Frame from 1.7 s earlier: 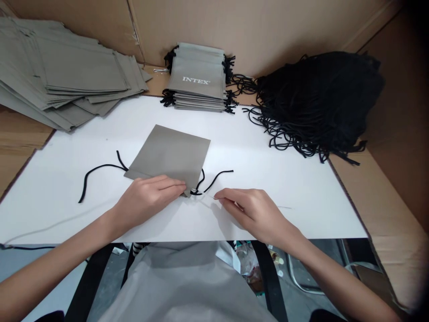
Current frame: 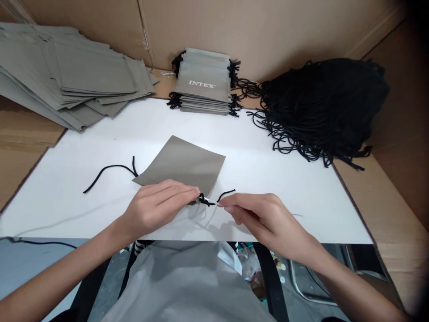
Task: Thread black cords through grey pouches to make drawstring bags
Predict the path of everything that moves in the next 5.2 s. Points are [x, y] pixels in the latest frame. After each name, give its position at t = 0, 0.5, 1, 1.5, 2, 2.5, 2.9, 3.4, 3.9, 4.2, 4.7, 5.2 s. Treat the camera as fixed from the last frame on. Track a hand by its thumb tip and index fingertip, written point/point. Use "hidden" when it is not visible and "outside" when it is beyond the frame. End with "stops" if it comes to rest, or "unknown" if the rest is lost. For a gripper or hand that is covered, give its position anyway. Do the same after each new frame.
grey pouch: [182, 164] [171, 160] [180, 162] [171, 160] [178, 160] [183, 163] [185, 164] [177, 163] [181, 166] [180, 166] [174, 164] [166, 164]
black cord: [206, 200] [194, 186] [201, 195] [204, 193] [196, 190] [200, 201] [207, 203] [204, 206] [196, 210] [201, 207] [208, 202] [207, 237]
thin metal threading wire: [217, 204] [243, 173] [250, 177] [239, 167] [251, 175] [258, 199] [259, 203] [251, 180] [257, 194] [263, 192] [286, 241] [281, 246]
left hand: [186, 197]/[202, 195] [177, 182]/[192, 182] [180, 188]/[197, 181] [173, 183]/[185, 177] [173, 184]/[180, 178] [179, 188]/[188, 178] [184, 190]/[197, 188] [178, 186]/[189, 192] [178, 190]/[190, 197] [177, 191]/[191, 198] [186, 192]/[199, 196] [213, 208]/[226, 206]
right hand: [229, 206]/[218, 211] [241, 231]/[232, 231] [208, 202]/[204, 194] [225, 203]/[222, 197] [208, 204]/[211, 191] [200, 208]/[210, 194] [209, 212]/[218, 201] [214, 213]/[213, 219] [198, 210]/[200, 209] [217, 201]/[228, 202] [214, 202]/[215, 193] [211, 204]/[212, 196]

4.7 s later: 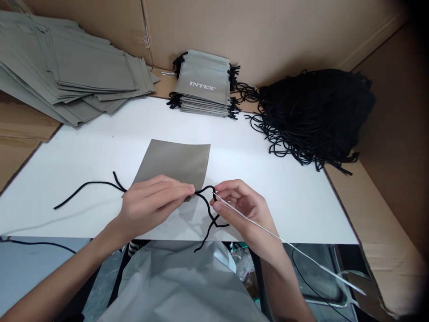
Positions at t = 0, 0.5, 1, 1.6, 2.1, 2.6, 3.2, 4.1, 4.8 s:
grey pouch: [174, 164] [165, 164] [165, 164] [165, 164] [168, 157] [167, 159] [171, 162] [182, 166] [183, 166]
black cord: [208, 201] [206, 236] [209, 232] [212, 229] [207, 220] stops
thin metal threading wire: [282, 240] [276, 245] [276, 241] [249, 231] [220, 207] [223, 206] [224, 204] [213, 205] [211, 202]
left hand: [186, 191]/[199, 195] [211, 207]/[224, 206] [209, 215]/[216, 210] [206, 209]/[213, 206] [186, 197]/[186, 190] [175, 189]/[185, 191] [173, 193]/[186, 193] [177, 194]/[187, 197] [183, 197]/[192, 198]
right hand: [213, 202]/[214, 193] [210, 204]/[210, 197] [216, 211]/[215, 205] [237, 216]/[223, 221] [233, 212]/[232, 226] [242, 210]/[233, 214] [246, 210]/[236, 212] [232, 212]/[213, 212] [232, 212]/[213, 208]

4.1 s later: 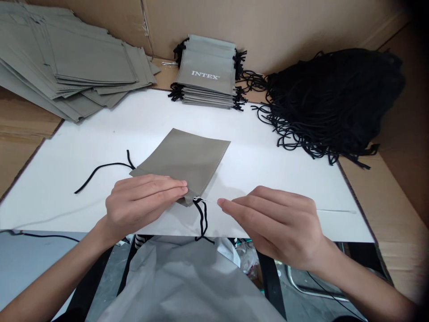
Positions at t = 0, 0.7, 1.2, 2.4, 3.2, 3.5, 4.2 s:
grey pouch: [184, 161] [185, 161] [180, 161] [194, 159] [226, 161] [216, 159] [222, 161]
black cord: [202, 217] [202, 217] [202, 217] [196, 214] [189, 225] stops
thin metal threading wire: [218, 202] [216, 199] [215, 197] [206, 207] [205, 209] [203, 205] [204, 205]
left hand: [179, 190]/[190, 193] [186, 193]/[195, 194] [187, 188]/[201, 193] [183, 189]/[196, 188] [196, 192]/[187, 182] [198, 188]/[174, 182] [200, 185]/[201, 186]
right hand: [238, 209]/[218, 209] [238, 210]/[217, 205] [227, 201]/[216, 201] [204, 212]/[199, 223] [199, 210]/[193, 216] [198, 206]/[191, 212] [202, 205]/[193, 212]

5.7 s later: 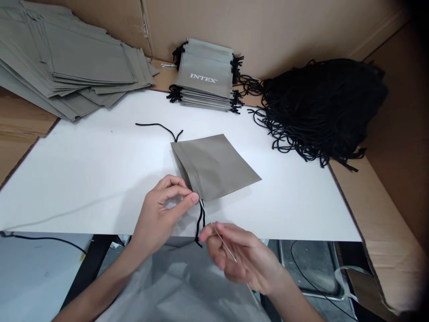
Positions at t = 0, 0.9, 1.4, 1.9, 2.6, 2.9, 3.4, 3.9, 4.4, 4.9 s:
grey pouch: [213, 166] [220, 179] [224, 179] [223, 170] [225, 171] [223, 169] [221, 175] [221, 174] [229, 171] [229, 175]
black cord: [200, 221] [207, 232] [221, 237] [172, 167] [166, 157] [238, 231] [238, 231] [238, 231] [238, 231] [219, 237]
thin metal threading wire: [225, 243] [224, 243] [246, 244] hidden hidden hidden [263, 241] [247, 240] [235, 239] [227, 225]
left hand: [197, 193]/[196, 202] [201, 212]/[202, 222] [178, 155]/[181, 161] [176, 163]/[175, 168] [156, 147]/[157, 147] [192, 186]/[198, 177] [195, 198]/[201, 179] [196, 202]/[204, 183] [214, 212]/[214, 213] [213, 211]/[214, 213]
right hand: [218, 223]/[206, 243] [227, 249]/[233, 280] [264, 229]/[259, 236] [200, 196]/[186, 178] [208, 196]/[189, 178] [208, 194]/[198, 169] [270, 251]/[268, 267] [257, 245]/[251, 269] [244, 250]/[243, 271] [227, 225]/[224, 242]

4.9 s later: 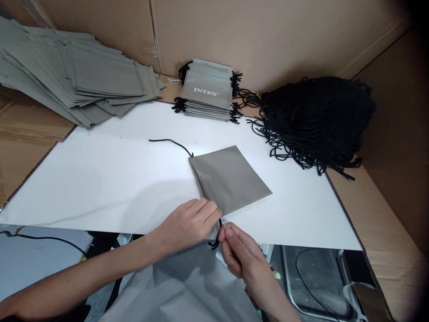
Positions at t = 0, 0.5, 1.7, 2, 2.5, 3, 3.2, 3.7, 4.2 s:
grey pouch: [228, 180] [230, 175] [227, 176] [226, 176] [226, 177] [225, 182] [221, 183] [213, 184] [208, 185]
black cord: [217, 236] [225, 232] [255, 226] [258, 226] [257, 228] [255, 225] [252, 224] [235, 227] [234, 221]
left hand: [212, 213]/[213, 216] [207, 189]/[208, 189] [196, 166]/[200, 165] [197, 166]/[200, 165] [198, 166]/[198, 167] [206, 160]/[206, 160] [209, 163]/[206, 165] [205, 160]/[198, 164] [200, 158]/[196, 160]
right hand: [225, 226]/[223, 244] [229, 215]/[230, 212] [246, 197]/[254, 215] [248, 196]/[263, 214] [248, 197]/[260, 215] [248, 196]/[260, 215] [244, 197]/[256, 216] [232, 195]/[244, 212] [200, 165]/[200, 164]

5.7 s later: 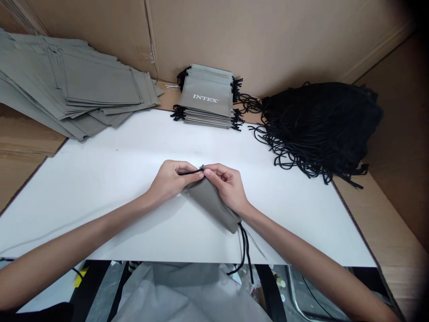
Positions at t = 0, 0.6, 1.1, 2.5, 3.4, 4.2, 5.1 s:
grey pouch: [212, 199] [212, 201] [212, 202] [206, 204] [204, 201] [202, 190] [200, 197]
black cord: [244, 246] [245, 248] [245, 251] [251, 249] [251, 248] [246, 236] [251, 239]
thin metal threading wire: [258, 249] [258, 249] [258, 249] hidden hidden hidden [261, 218]
left hand: [210, 176]/[203, 176] [208, 178]/[202, 181] [198, 175]/[204, 173] [187, 173]/[190, 177] [187, 173]/[187, 176] [190, 169]/[186, 169] [168, 193]/[174, 190]
right hand: [205, 170]/[202, 172] [205, 172]/[204, 178] [203, 174]/[205, 180] [198, 178]/[201, 185] [197, 182]/[199, 186] [235, 191]/[229, 189] [271, 221]/[259, 222]

